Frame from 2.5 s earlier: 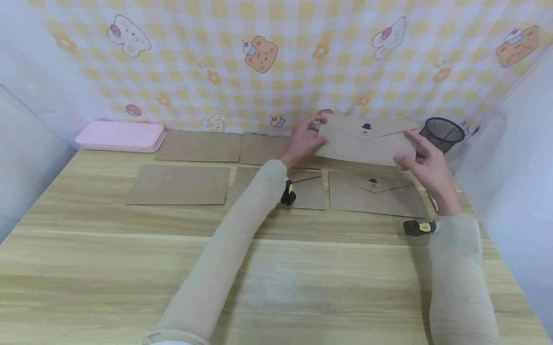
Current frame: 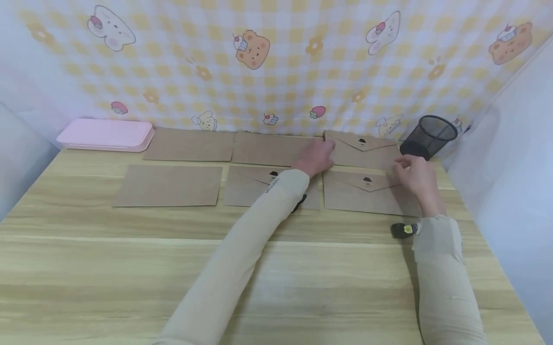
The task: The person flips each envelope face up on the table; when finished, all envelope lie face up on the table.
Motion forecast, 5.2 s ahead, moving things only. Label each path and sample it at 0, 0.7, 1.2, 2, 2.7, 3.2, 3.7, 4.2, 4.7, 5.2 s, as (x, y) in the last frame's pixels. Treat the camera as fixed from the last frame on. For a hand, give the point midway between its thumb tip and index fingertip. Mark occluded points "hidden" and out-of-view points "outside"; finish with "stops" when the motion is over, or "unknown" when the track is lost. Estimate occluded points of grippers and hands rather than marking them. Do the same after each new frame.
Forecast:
left hand: (329, 158) (306, 149) (251, 148) (242, 150) (238, 154) (240, 155) (241, 155) (241, 155) (239, 156) (244, 157)
right hand: (397, 162) (388, 160) (381, 158) (302, 152) (302, 159) (303, 160) (304, 159) (307, 159) (300, 160) (299, 157)

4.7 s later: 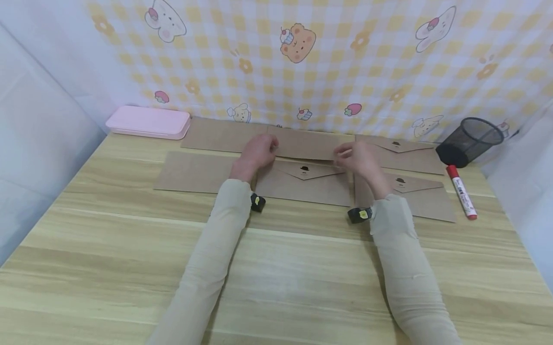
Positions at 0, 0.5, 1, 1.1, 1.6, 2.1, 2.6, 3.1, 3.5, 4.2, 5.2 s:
brown paper envelope: (308, 144) (308, 143) (307, 145) (306, 145) (310, 146) (311, 142) (312, 143) (312, 141) (312, 141) (313, 141) (316, 135)
left hand: (272, 149) (278, 151) (288, 154) (289, 155) (295, 158) (281, 154) (275, 152) (277, 145) (271, 131) (269, 132) (272, 123)
right hand: (334, 157) (333, 153) (343, 155) (342, 156) (341, 157) (343, 150) (346, 149) (346, 145) (349, 143) (356, 135) (361, 124)

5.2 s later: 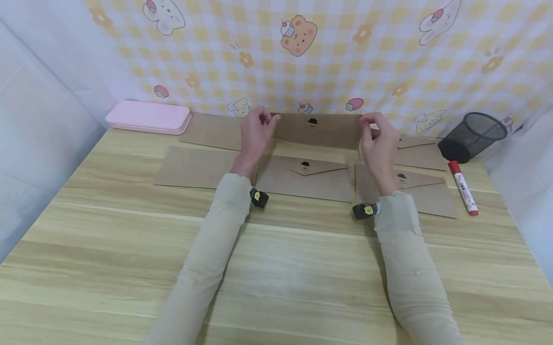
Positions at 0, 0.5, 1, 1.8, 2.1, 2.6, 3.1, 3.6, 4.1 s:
brown paper envelope: (317, 130) (321, 125) (322, 128) (313, 129) (312, 131) (309, 137) stops
left hand: (272, 118) (275, 119) (278, 120) (274, 118) (275, 122) (271, 130) (273, 141) (274, 146) (277, 150)
right hand: (362, 119) (372, 113) (369, 116) (343, 137) (343, 140) (341, 146) (342, 148) stops

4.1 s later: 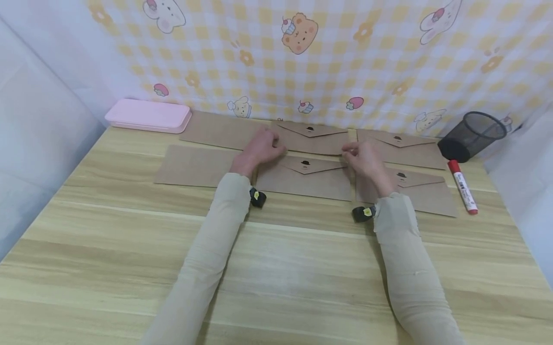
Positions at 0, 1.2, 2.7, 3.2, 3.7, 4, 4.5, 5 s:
left hand: (277, 149) (231, 141) (167, 175) (166, 172) (164, 162) (164, 161) (158, 160) (151, 162)
right hand: (341, 151) (321, 148) (235, 184) (234, 176) (236, 169) (236, 167) (227, 161) (230, 162)

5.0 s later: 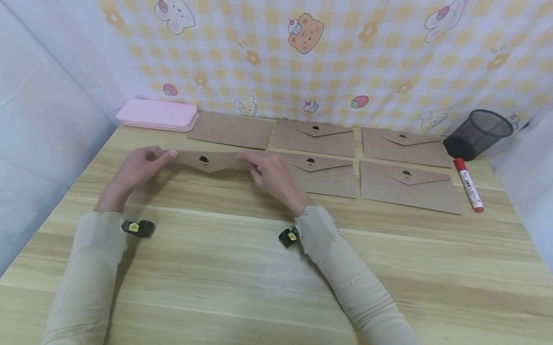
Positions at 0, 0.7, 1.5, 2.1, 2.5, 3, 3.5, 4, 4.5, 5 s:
brown paper envelope: (207, 162) (207, 155) (207, 161) (206, 164) (207, 164) (212, 168) (213, 169) (211, 162) (210, 159) (220, 165)
left hand: (161, 160) (162, 145) (157, 142) (155, 138) (159, 145) (168, 156) (169, 155) (165, 150) (164, 149) (178, 162)
right hand: (237, 159) (239, 156) (238, 155) (242, 155) (242, 153) (245, 155) (246, 159) (241, 161) (238, 169) (241, 174)

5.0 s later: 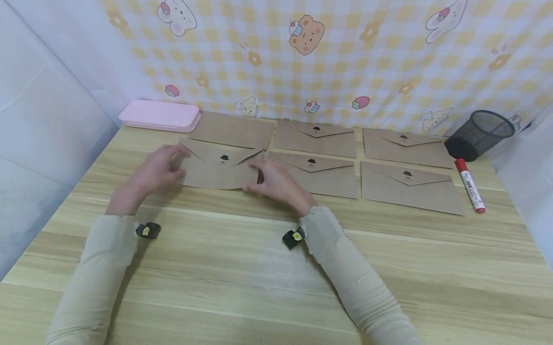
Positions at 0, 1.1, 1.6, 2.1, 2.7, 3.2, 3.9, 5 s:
left hand: (180, 163) (189, 173) (192, 172) (192, 172) (190, 171) (190, 169) (190, 154) (219, 131)
right hand: (242, 175) (244, 181) (244, 181) (245, 180) (245, 180) (245, 180) (254, 164) (257, 146)

